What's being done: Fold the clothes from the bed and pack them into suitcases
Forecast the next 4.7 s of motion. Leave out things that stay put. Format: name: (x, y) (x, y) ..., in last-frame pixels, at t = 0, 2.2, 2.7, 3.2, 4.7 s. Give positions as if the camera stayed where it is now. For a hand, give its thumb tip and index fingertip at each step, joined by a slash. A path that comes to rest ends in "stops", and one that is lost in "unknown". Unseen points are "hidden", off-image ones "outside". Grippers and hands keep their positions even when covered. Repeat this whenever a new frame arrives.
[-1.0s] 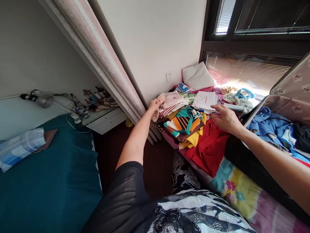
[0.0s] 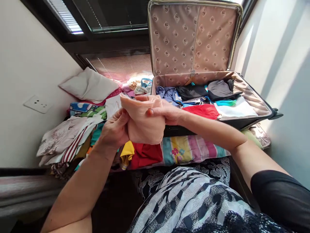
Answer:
peach folded garment: (144, 120) (218, 110) stops

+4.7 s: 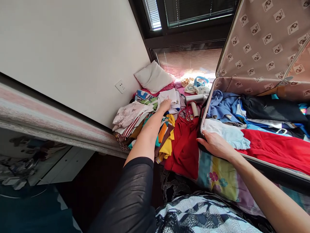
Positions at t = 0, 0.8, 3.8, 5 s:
white shirt with pink lettering: (169, 98) (198, 89) (226, 103) (226, 103)
white jersey with blue trim: hidden (170, 109) (169, 91) (276, 112)
left hand: (170, 106)/(171, 102) (183, 90)/(183, 88) (161, 106)/(167, 100) unknown
right hand: (198, 139)/(201, 139) (227, 89)/(208, 99) (169, 84)/(168, 83) (290, 115)/(298, 112)

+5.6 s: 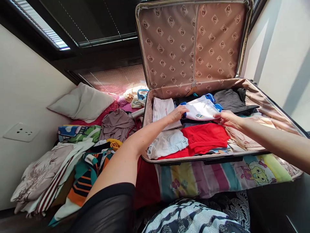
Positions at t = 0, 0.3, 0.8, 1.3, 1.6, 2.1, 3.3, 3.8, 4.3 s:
white jersey with blue trim: (201, 109) (200, 111) (195, 115) stops
teal and orange patterned garment: (87, 176) (87, 176) (87, 176) (87, 176) (87, 176) (88, 179) (55, 191) outside (36, 172)
left hand: (183, 112)/(189, 113) (180, 118)/(187, 116) (194, 118)/(191, 108) (154, 129)/(152, 119) (87, 171)/(88, 162) (98, 191)/(92, 175) (33, 178)/(38, 168) outside outside
right hand: (212, 117)/(216, 112) (213, 118)/(216, 116) (194, 109)/(195, 104) (195, 109)/(198, 103) (178, 105)/(185, 98) (116, 172)/(113, 161) (114, 183)/(115, 178) (101, 181)/(107, 178) unknown

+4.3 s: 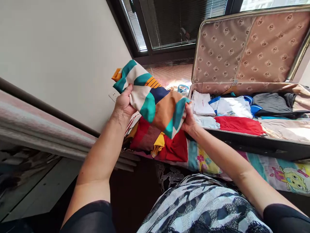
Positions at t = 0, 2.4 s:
left hand: (131, 83)/(138, 78) (145, 142)/(147, 134)

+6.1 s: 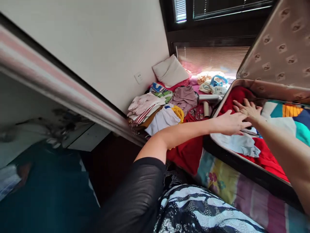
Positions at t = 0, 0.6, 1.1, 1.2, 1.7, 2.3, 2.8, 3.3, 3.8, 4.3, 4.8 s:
pale pink floral garment: (143, 103) (143, 103) (143, 103) (143, 103) (143, 103) (143, 103) (142, 102) (144, 107) (217, 103) (240, 124) (241, 133)
left hand: (236, 133)/(245, 126) (170, 135)/(166, 124) (178, 141)/(176, 133) (174, 136)/(173, 128) (142, 110)/(140, 106) (144, 109)/(143, 104) (144, 107)/(143, 103) (151, 116)/(154, 113) (151, 134)/(155, 129) (164, 144)/(166, 141) (160, 149)/(164, 147)

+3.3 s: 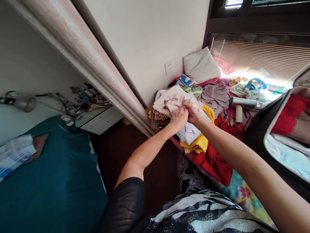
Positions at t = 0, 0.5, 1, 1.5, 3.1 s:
pale pink floral garment: (175, 102) (293, 112) (307, 141) (292, 149) (288, 152)
left hand: (182, 113)/(184, 109) (190, 133)/(191, 128) (199, 147)/(197, 143) (191, 150)/(194, 149) (172, 91)/(174, 89)

